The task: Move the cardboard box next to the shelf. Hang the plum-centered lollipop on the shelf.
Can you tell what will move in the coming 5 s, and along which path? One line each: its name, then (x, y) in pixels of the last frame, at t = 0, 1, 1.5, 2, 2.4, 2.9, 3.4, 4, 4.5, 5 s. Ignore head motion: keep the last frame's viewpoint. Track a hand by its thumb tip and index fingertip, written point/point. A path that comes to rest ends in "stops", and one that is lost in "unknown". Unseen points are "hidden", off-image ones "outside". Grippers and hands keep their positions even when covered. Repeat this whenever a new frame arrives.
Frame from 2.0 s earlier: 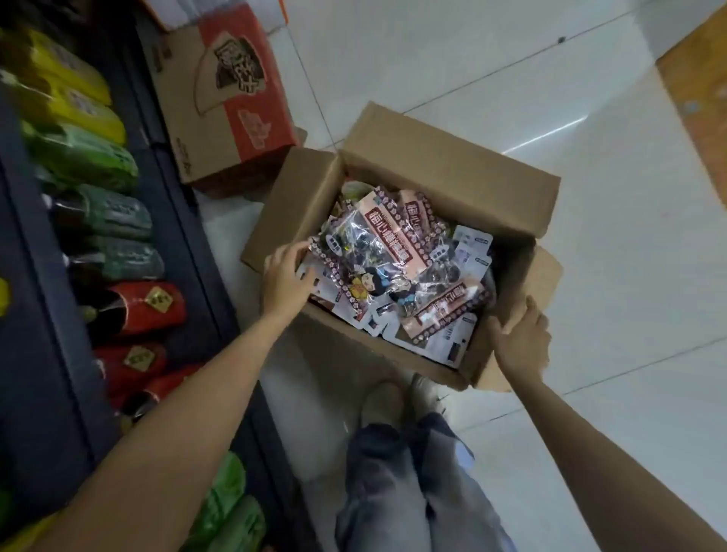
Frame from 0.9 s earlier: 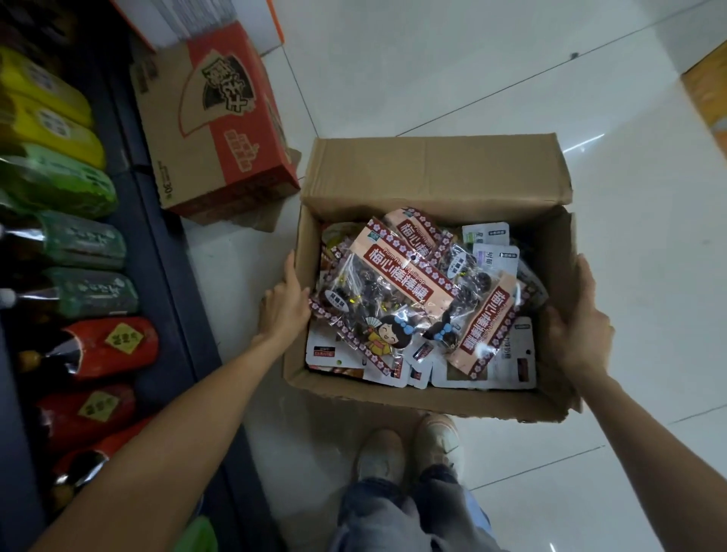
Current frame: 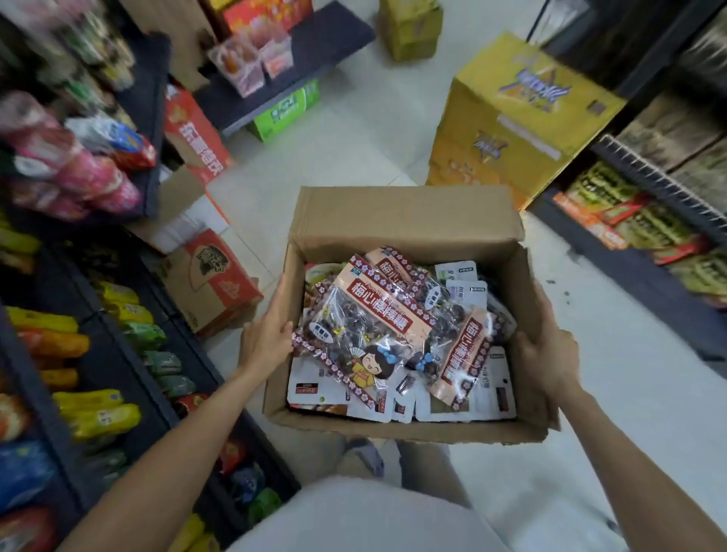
open brown cardboard box: (409, 324) (578, 80) (597, 37) (611, 25) (608, 17) (610, 9) stops
pink plum lollipop bag: (454, 347) (454, 347) (454, 347) (454, 347) (454, 347) (454, 347) (653, 15) outside outside outside
pink plum lollipop bag: (363, 332) (363, 332) (363, 332) (363, 332) (363, 332) outside outside outside outside outside
left hand: (289, 323)/(277, 272) (467, 51)/outside outside outside outside outside outside outside outside outside
right hand: (524, 333)/(539, 279) (704, 102)/outside (707, 70)/outside (722, 51)/outside (711, 43)/outside (671, 14)/outside (635, 37)/(665, 7) outside outside outside

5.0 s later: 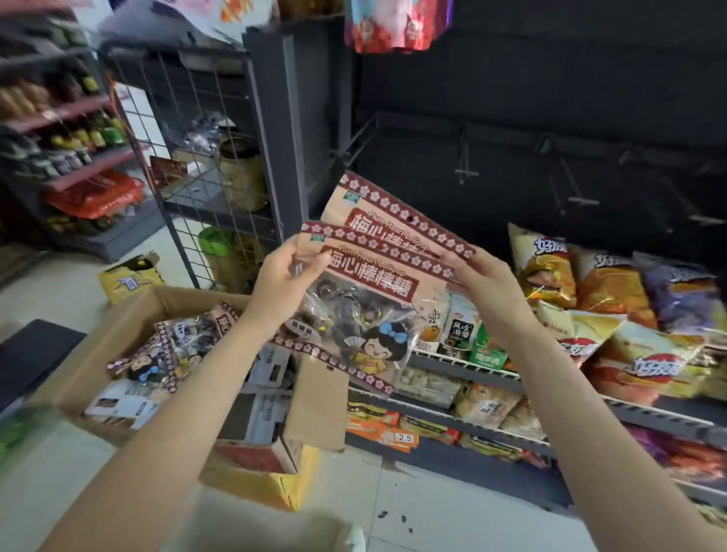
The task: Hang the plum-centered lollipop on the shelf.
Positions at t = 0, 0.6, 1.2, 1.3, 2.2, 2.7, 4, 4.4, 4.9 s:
pink plum lollipop bag: (392, 237) (343, 204) (346, 194) (346, 193) (369, 167) (369, 167) (369, 167) (369, 167) hidden
pink plum lollipop bag: (361, 307) (342, 269) (346, 257) (347, 258) (354, 229) (357, 208) (369, 177) stops
pink plum lollipop bag: (199, 339) (199, 339) (199, 339) (199, 339) (199, 339) (199, 339) (199, 339) (199, 339) (216, 341)
left hand: (330, 255)/(331, 248) (311, 224)/(304, 220) (316, 217)/(315, 210) (315, 216)/(313, 210) (319, 203)/(320, 197) (356, 195)/(323, 172) (312, 225)/(309, 221) (171, 382)/(159, 372) (176, 357)/(143, 341)
right hand: (443, 254)/(436, 250) (384, 183)/(371, 177) (371, 171)/(373, 155) (371, 170)/(373, 155) (378, 203)/(391, 167) (373, 173)/(372, 153) (367, 224)/(363, 217) (273, 346)/(264, 338) (234, 352)/(258, 331)

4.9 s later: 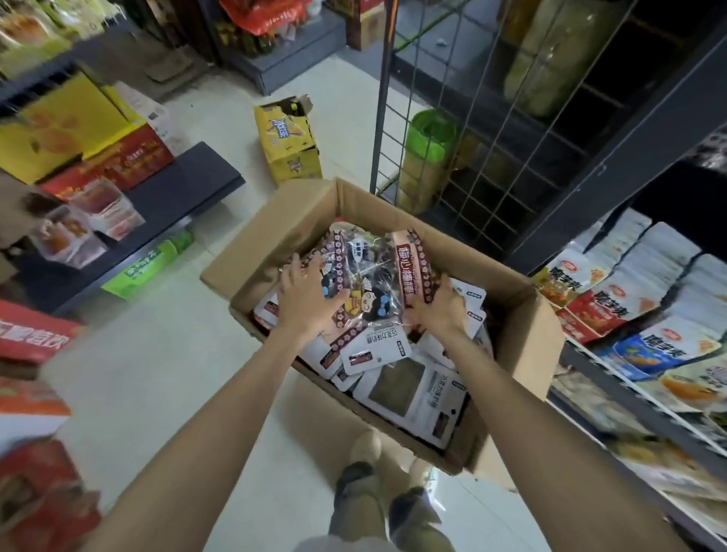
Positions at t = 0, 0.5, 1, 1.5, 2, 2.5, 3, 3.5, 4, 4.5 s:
pink plum lollipop bag: (386, 273) (455, 298) (481, 313) (486, 313) (508, 315) outside outside outside outside outside
pink plum lollipop bag: (332, 285) (370, 296) (377, 304) (376, 310) (371, 287) (688, 354) outside outside outside outside
left hand: (350, 289)/(317, 251) (369, 290)/(361, 244) (376, 326)/(382, 258) (391, 295)/(391, 250) (381, 248)/(372, 238) (629, 253)/(643, 252) outside outside outside outside
right hand: (407, 299)/(438, 280) (502, 292)/(504, 283) (518, 311)/(519, 296) (523, 315)/(523, 297) (534, 312)/(537, 299) outside outside outside outside outside

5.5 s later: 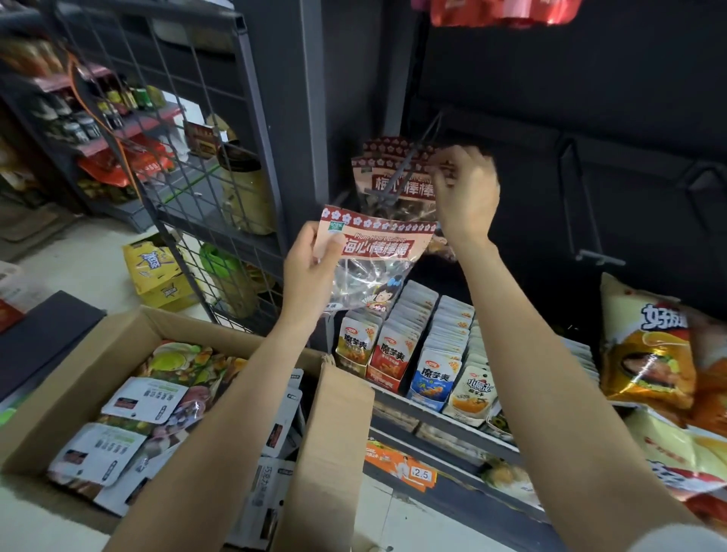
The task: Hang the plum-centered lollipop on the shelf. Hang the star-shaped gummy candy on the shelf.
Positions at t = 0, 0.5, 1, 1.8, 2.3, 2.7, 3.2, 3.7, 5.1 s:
pink plum lollipop bag: (400, 193) (417, 185) (417, 185) (417, 185) (417, 185) (417, 185) hidden hidden hidden
pink plum lollipop bag: (366, 262) (419, 280) (397, 254) (393, 254) (395, 258) (395, 239) (409, 213) stops
left hand: (340, 234)/(339, 229) (368, 226)/(349, 209) (386, 252)/(353, 213) (384, 256)/(346, 204) (383, 257)/(346, 207) (391, 264)/(360, 213) (399, 245)/(386, 208) (162, 404)/(169, 387) (123, 467)/(156, 412)
right hand: (436, 163)/(435, 160) (459, 223)/(465, 208) (435, 201)/(430, 191) (421, 208)/(420, 197) (427, 211)/(422, 198) (435, 196)/(435, 189) (444, 238)/(446, 221) (292, 399)/(278, 390) (214, 475)/(243, 432)

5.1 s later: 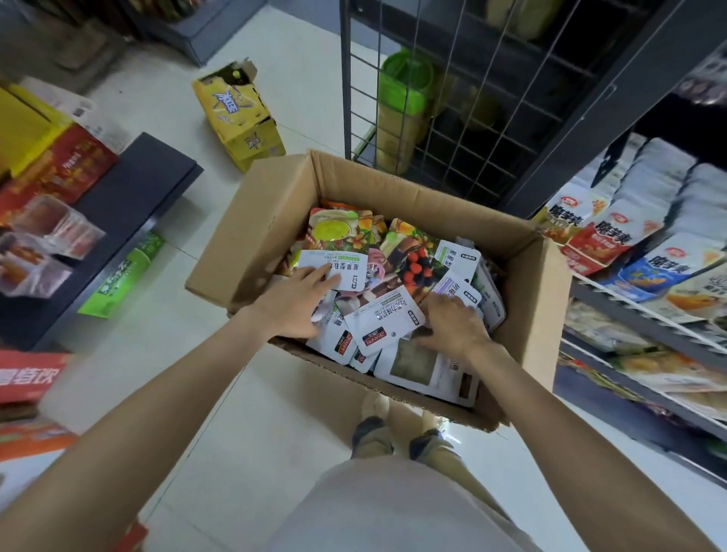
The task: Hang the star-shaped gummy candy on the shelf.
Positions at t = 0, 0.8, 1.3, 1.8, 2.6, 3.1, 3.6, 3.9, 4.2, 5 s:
white and green star gummy pouch: (432, 250) (425, 244) (540, 238) outside hidden outside hidden hidden hidden hidden
white and green star gummy pouch: hidden (334, 256) (369, 230) outside outside outside outside outside outside outside
white and green star gummy pouch: (337, 248) (341, 239) (361, 164) (582, 381) outside outside outside outside outside outside
left hand: (320, 319)/(338, 271) (319, 264)/(309, 257) (340, 201)/(333, 192) outside outside outside outside outside outside outside
right hand: (409, 336)/(426, 300) (450, 253)/(451, 238) (556, 213)/(563, 206) outside outside outside outside outside outside outside

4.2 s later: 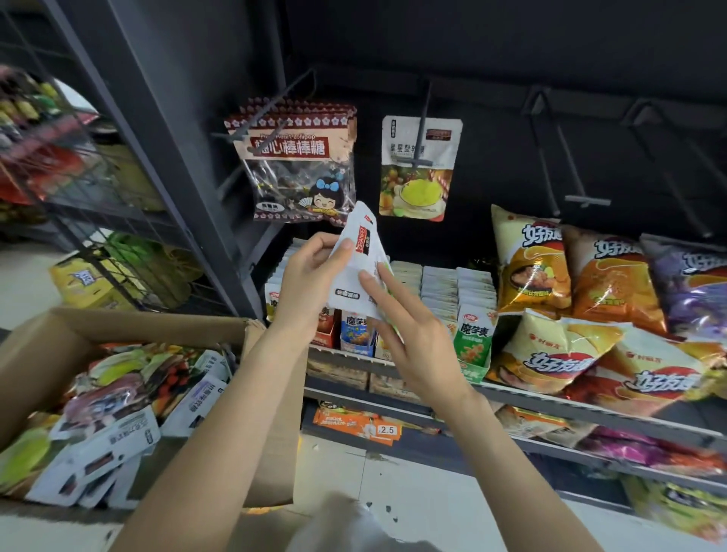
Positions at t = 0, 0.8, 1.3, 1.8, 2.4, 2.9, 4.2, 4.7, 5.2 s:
white and green star gummy pouch: (363, 262) (418, 245) (407, 232) (412, 206) (411, 155) (411, 155) hidden hidden hidden
white and green star gummy pouch: (344, 279) (340, 275) (354, 284) (344, 275) (392, 286) (410, 252) (417, 162) (417, 162) hidden
left hand: (349, 242)/(353, 249) (335, 234)/(329, 219) (373, 236)/(365, 224) (341, 235)/(338, 229) (365, 235)/(376, 231) (389, 211)/(384, 182) (358, 200)/(359, 185) (131, 456)/(142, 439) (100, 422)/(69, 407)
right hand: (375, 313)/(365, 270) (465, 206)/(476, 193) (450, 202)/(448, 174) (451, 176)/(449, 153) (402, 275)/(408, 238) (447, 226)/(446, 181) (421, 233)/(419, 212) (274, 425)/(257, 415) (179, 401)/(187, 368)

